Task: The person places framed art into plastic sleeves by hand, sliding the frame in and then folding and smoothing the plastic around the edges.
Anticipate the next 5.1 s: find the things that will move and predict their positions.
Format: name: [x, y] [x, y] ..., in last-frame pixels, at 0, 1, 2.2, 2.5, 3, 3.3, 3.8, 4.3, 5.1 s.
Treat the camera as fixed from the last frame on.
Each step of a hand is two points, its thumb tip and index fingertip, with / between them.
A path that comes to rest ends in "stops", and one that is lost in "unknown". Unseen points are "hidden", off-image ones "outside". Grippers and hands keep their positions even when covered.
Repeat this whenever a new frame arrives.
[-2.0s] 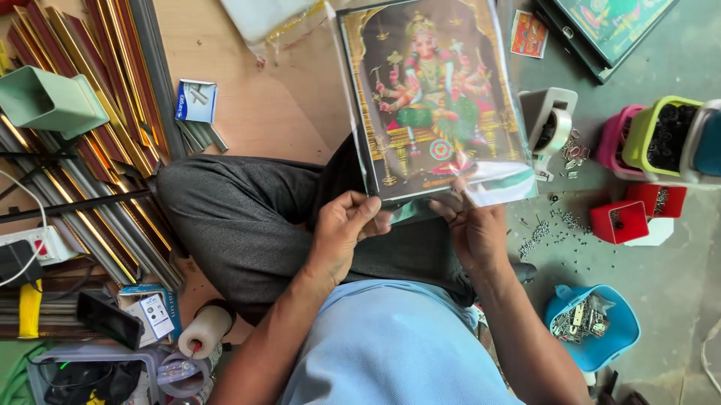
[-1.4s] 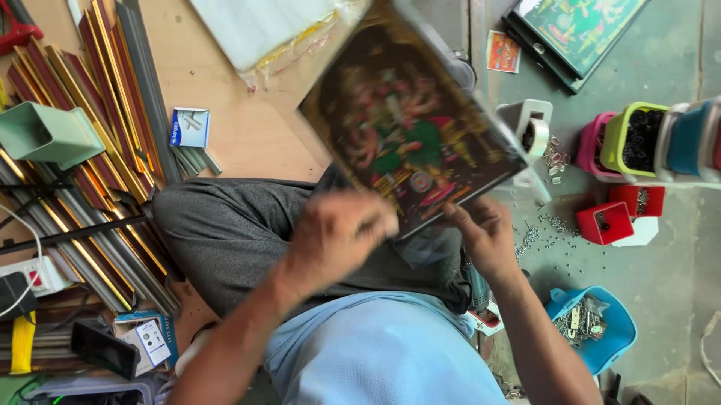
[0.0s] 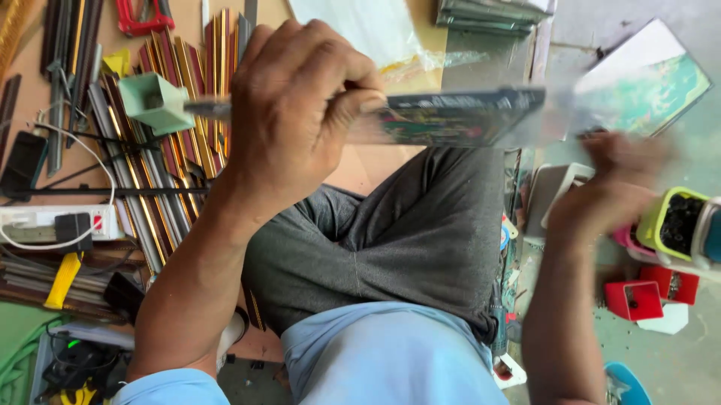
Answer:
framed deity picture: [389, 118] [335, 176] [307, 255] [310, 235] [347, 230] [348, 237] [352, 230] [348, 225] [352, 251]
clear plastic sleeve: [400, 118] [336, 159] [307, 263] [310, 235] [347, 218] [348, 226] [352, 232] [348, 229] [352, 251]
left hand: [398, 104]/[368, 90] [235, 132]/[228, 132] [215, 324]/[209, 336] [169, 262]/[173, 272] [229, 214]/[228, 225] [222, 218]/[224, 230] [231, 245]/[230, 249] [306, 267]/[304, 246] [199, 300]/[204, 277]
right hand: [609, 147]/[614, 134] [397, 160]/[389, 143] [420, 256]/[410, 277] [439, 208]/[428, 232] [457, 194]/[445, 206] [444, 251]/[443, 252] [445, 262]/[448, 226] [452, 256]/[451, 226] [447, 267]/[447, 230]

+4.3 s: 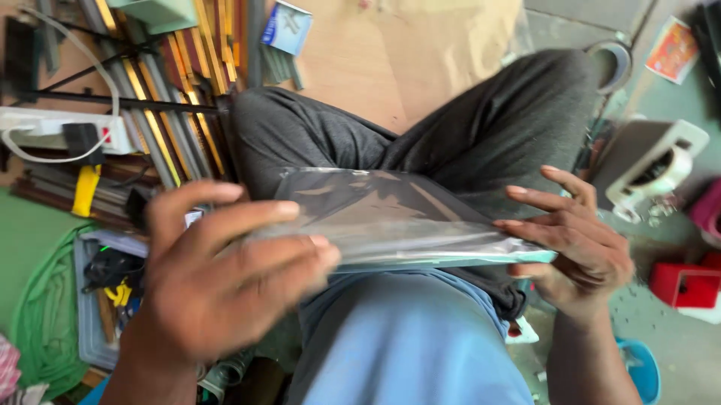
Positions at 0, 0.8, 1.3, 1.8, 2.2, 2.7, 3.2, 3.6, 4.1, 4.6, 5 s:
framed deity picture: [377, 219] [378, 230] [339, 137] [313, 113] [327, 104] [407, 120] [373, 141] [393, 126] [334, 112] [355, 121] [368, 116]
clear plastic sleeve: [377, 225] [378, 230] [335, 134] [300, 109] [318, 103] [401, 119] [367, 140] [386, 125] [326, 107] [350, 114] [362, 110]
left hand: [322, 275]/[319, 259] [206, 270]/[212, 241] [245, 62]/[280, 73] outside outside outside outside outside [576, 3]/[581, 23] outside/[632, 7] outside/[719, 31]
right hand: [512, 271]/[512, 223] [498, 272]/[503, 221] [622, 261]/[562, 228] [626, 194]/[618, 189] [620, 203]/[612, 211] [604, 141]/[590, 150] [394, 78]/[414, 105] [425, 96]/[462, 123] [630, 140]/[624, 140] [629, 218]/[620, 212] [614, 225]/[605, 229]

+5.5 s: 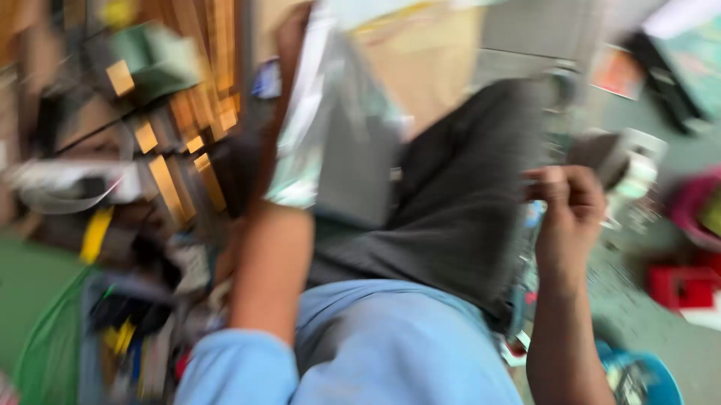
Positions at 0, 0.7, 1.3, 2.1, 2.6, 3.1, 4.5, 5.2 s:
framed deity picture: [344, 135] [313, 123] [361, 153] [348, 192] [337, 192] [340, 196] [400, 140] [375, 142]
clear plastic sleeve: [338, 135] [313, 123] [361, 153] [348, 190] [337, 192] [340, 196] [402, 136] [376, 138]
left hand: outside/[375, 11] [292, 14]/[313, 29] [419, 93]/[418, 98] [389, 159]/[382, 153] [385, 161]/[376, 158] [402, 189]/[398, 193] [454, 266]/[485, 250] [443, 246]/[473, 261]
right hand: [546, 167]/[536, 175] [283, 204]/[310, 216] [422, 165]/[438, 151] [420, 190]/[427, 188] [402, 166]/[413, 172] [396, 218]/[402, 193] [589, 198]/[587, 194] [594, 224]/[605, 227]

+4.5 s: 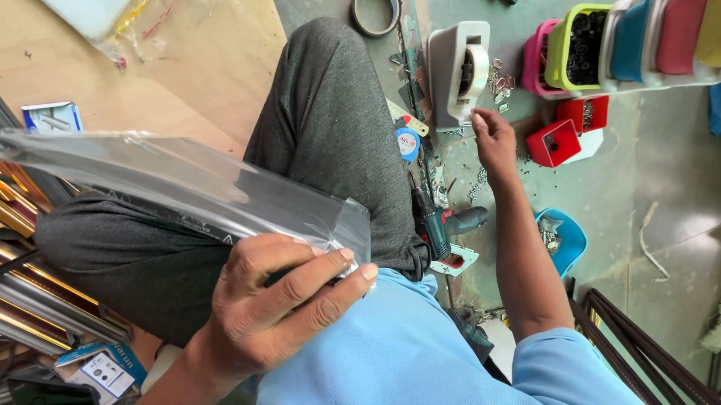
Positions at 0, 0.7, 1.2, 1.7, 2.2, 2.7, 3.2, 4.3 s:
framed deity picture: [220, 197] [217, 200] [218, 189] [213, 186] [235, 178] [301, 165] [301, 192] [247, 200]
clear plastic sleeve: [220, 191] [216, 194] [216, 183] [211, 180] [235, 178] [299, 162] [301, 192] [247, 200]
left hand: [351, 299]/[369, 275] [334, 278]/[367, 285] [342, 293]/[354, 300] [353, 300]/[363, 305] [348, 245]/[360, 231] [63, 211]/outside [55, 92]/[84, 110] [111, 100]/[142, 96]
right hand: [475, 115]/[472, 111] [489, 134]/[499, 132] [325, 262]/[339, 253] [324, 268]/[343, 262] [360, 206]/[366, 202] [392, 203]/[386, 188] [355, 390]/[367, 331] [483, 136]/[481, 143]

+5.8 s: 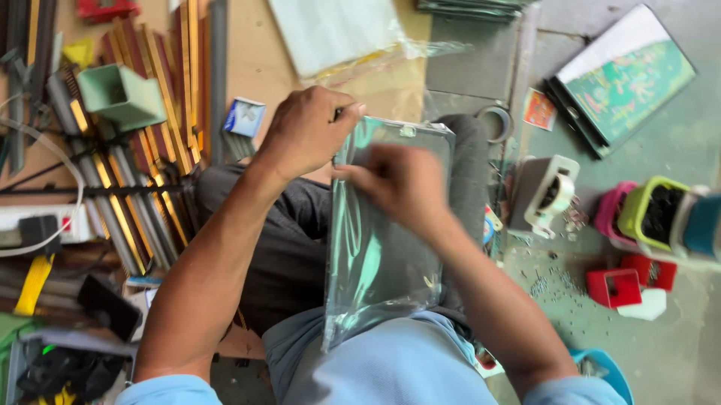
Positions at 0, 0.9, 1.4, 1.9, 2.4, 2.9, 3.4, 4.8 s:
framed deity picture: [386, 225] [470, 109] outside outside stops
clear plastic sleeve: [386, 225] [470, 109] outside outside stops
framed deity picture: [625, 77] [625, 77] [625, 77] [625, 77] [648, 80] [648, 75] [454, 198] [460, 207]
clear plastic sleeve: [383, 90] [383, 90] [383, 90] [383, 90] [383, 90] [383, 90] [367, 106] [365, 76]
left hand: [362, 107]/[350, 124] [426, 190]/[453, 165] [356, 195]/[347, 174] [354, 187]/[345, 165] [369, 158]/[317, 137] [342, 151]/[330, 154] [359, 146]/[319, 139] [350, 103]/[319, 69]
right hand: [341, 173]/[369, 177] [483, 150]/[473, 140] outside [623, 114]/[635, 135] [612, 129]/[630, 158] [677, 147]/[669, 131] [502, 270]/[493, 251] [339, 165]/[350, 127]

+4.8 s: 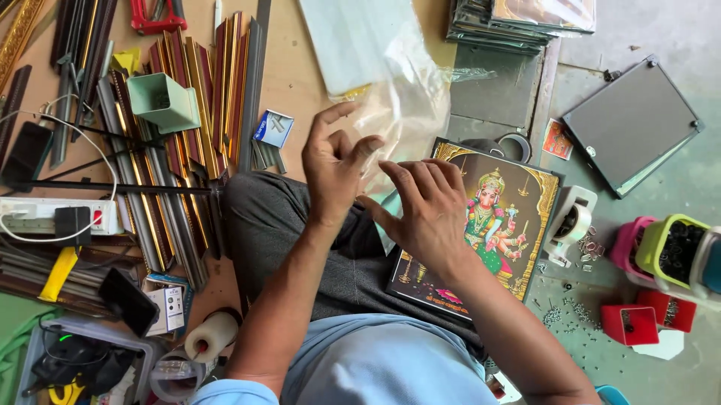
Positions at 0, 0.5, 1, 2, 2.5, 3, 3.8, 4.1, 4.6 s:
framed deity picture: [475, 231] [475, 231] [475, 231] [475, 231] [464, 240] [469, 230] [469, 237] [463, 231] [479, 237]
clear plastic sleeve: [400, 118] [423, 150] [449, 162] [536, 78] [488, 92] [501, 100] [503, 131] [493, 122] [508, 103]
left hand: [383, 139]/[356, 108] [426, 135]/[414, 101] [437, 125]/[443, 107] [451, 80]/[444, 66] [417, 129]/[439, 124] [422, 130]/[435, 126] [430, 119]/[446, 115] [414, 121]/[428, 120] [445, 98]/[439, 95]
right hand: [369, 194]/[383, 161] [387, 209]/[419, 172] [496, 180]/[500, 168] [598, 153]/[626, 139] [436, 166]/[479, 129] [402, 276]/[416, 216] [409, 299]/[429, 241] [371, 319]/[357, 274] [471, 139]/[472, 120]

